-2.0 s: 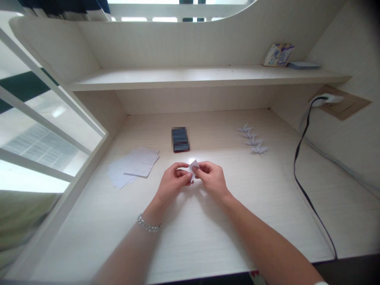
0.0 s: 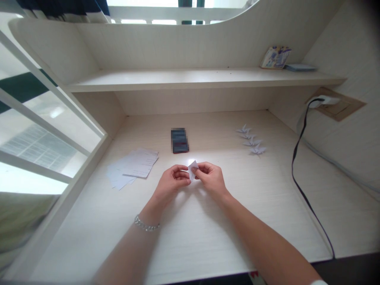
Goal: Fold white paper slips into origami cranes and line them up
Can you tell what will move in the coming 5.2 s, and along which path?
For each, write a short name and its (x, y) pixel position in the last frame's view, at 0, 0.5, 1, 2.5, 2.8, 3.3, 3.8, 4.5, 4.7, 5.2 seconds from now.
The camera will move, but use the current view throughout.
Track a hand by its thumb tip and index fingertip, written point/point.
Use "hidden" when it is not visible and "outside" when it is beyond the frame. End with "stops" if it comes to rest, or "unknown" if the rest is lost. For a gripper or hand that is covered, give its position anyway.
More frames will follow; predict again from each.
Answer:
left hand: (193, 181)/(189, 170) (192, 183)/(189, 167) (186, 174)/(186, 172) (190, 174)/(189, 177) (188, 173)/(188, 176) (190, 175)/(188, 173) (190, 175)/(190, 178) (189, 173)/(187, 177) (184, 169)/(184, 173) (184, 169)/(184, 173)
right hand: (193, 169)/(192, 168) (192, 169)/(191, 169) (192, 174)/(187, 171) (192, 171)/(191, 173) (193, 170)/(193, 172) (195, 169)/(192, 171) (194, 169)/(192, 173) (189, 172)/(190, 177) (189, 173)/(190, 179) (187, 178)/(188, 182)

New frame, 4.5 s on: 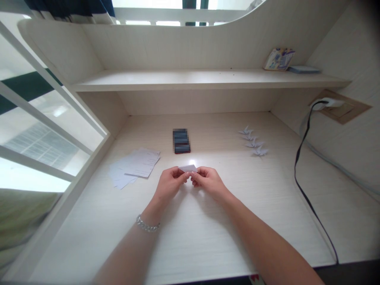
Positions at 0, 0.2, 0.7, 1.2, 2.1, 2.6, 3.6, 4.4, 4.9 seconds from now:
left hand: (191, 173)/(189, 177) (186, 170)/(186, 173) (186, 169)/(185, 173) (188, 170)/(189, 173) (191, 172)/(190, 169) (192, 174)/(189, 169) (188, 172)/(188, 172) (192, 173)/(191, 173) (192, 172)/(192, 172)
right hand: (191, 173)/(192, 178) (191, 173)/(192, 179) (189, 178)/(190, 182) (195, 170)/(193, 174) (197, 170)/(194, 164) (195, 170)/(197, 169) (193, 174)/(190, 170) (194, 172)/(193, 171) (194, 172)/(194, 170)

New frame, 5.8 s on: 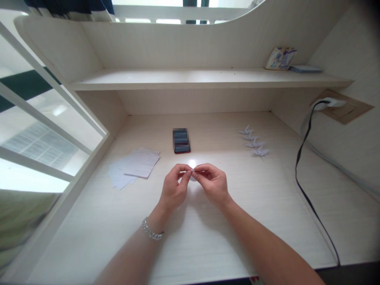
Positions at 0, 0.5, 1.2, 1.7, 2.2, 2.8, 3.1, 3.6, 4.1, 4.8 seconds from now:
left hand: (191, 173)/(191, 171) (191, 174)/(188, 170) (188, 170)/(183, 166) (188, 172)/(181, 164) (187, 171)/(184, 166) (187, 172)/(185, 167) (185, 172)/(186, 168) (184, 175)/(189, 174) (185, 174)/(186, 170) (190, 173)/(187, 170)

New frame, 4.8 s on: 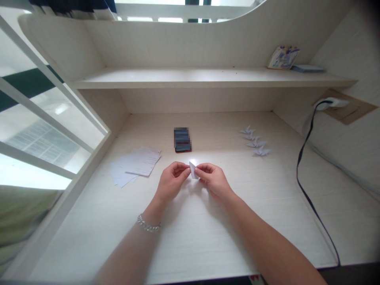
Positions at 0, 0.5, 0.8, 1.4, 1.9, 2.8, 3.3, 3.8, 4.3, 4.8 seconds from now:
partly folded white paper slip: (193, 170) (194, 170) (194, 171) (193, 173) (193, 174) (191, 171) (189, 174) (189, 176) (189, 178) (192, 173)
right hand: (196, 170)/(196, 170) (195, 173)/(195, 168) (195, 172)/(194, 169) (196, 171)/(196, 170) (196, 169)/(196, 170) (193, 173)/(193, 177) (190, 176)/(193, 181) (188, 179)/(191, 185) (191, 175)/(193, 182) (194, 171)/(194, 174)

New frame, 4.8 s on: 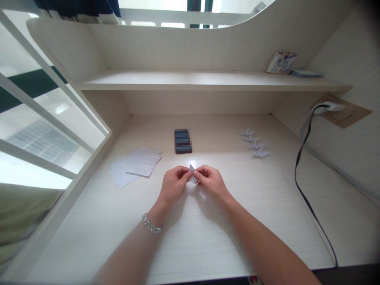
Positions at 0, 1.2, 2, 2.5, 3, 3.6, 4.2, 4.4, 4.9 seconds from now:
partly folded white paper slip: (192, 173) (196, 178) (191, 167) (191, 167) (194, 169) (193, 172) (192, 172) (193, 173) (185, 171)
left hand: (193, 173)/(193, 174) (199, 178)/(198, 178) (193, 172)/(189, 165) (193, 172)/(189, 168) (192, 171)/(195, 171) (193, 173)/(189, 167) (192, 172)/(187, 165) (193, 173)/(188, 166) (184, 166)/(176, 161)
right hand: (195, 172)/(194, 174) (198, 171)/(196, 173) (197, 171)/(195, 166) (194, 175)/(196, 171) (200, 169)/(197, 173) (195, 174)/(200, 170) (194, 173)/(197, 168) (193, 175)/(196, 169) (189, 182)/(191, 173)

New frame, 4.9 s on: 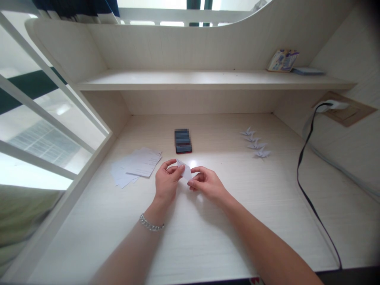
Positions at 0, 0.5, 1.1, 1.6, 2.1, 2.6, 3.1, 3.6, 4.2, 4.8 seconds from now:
partly folded white paper slip: (185, 171) (190, 170) (193, 173) (194, 174) (193, 174) (191, 173) (195, 170) (198, 169) (198, 169) (195, 174)
left hand: (184, 166)/(176, 161) (190, 169)/(184, 164) (191, 170)/(188, 163) (190, 172)/(190, 167) (187, 167)/(190, 167) (190, 173)/(186, 170) (195, 174)/(190, 171) (195, 174)/(190, 171) (195, 176)/(192, 179) (193, 172)/(191, 177)
right hand: (189, 182)/(191, 174) (190, 178)/(192, 179) (195, 173)/(195, 178) (198, 176)/(196, 180) (198, 175)/(195, 180) (196, 171)/(196, 169) (196, 171)/(192, 177) (200, 166)/(194, 170) (200, 166)/(195, 167) (195, 173)/(195, 166)

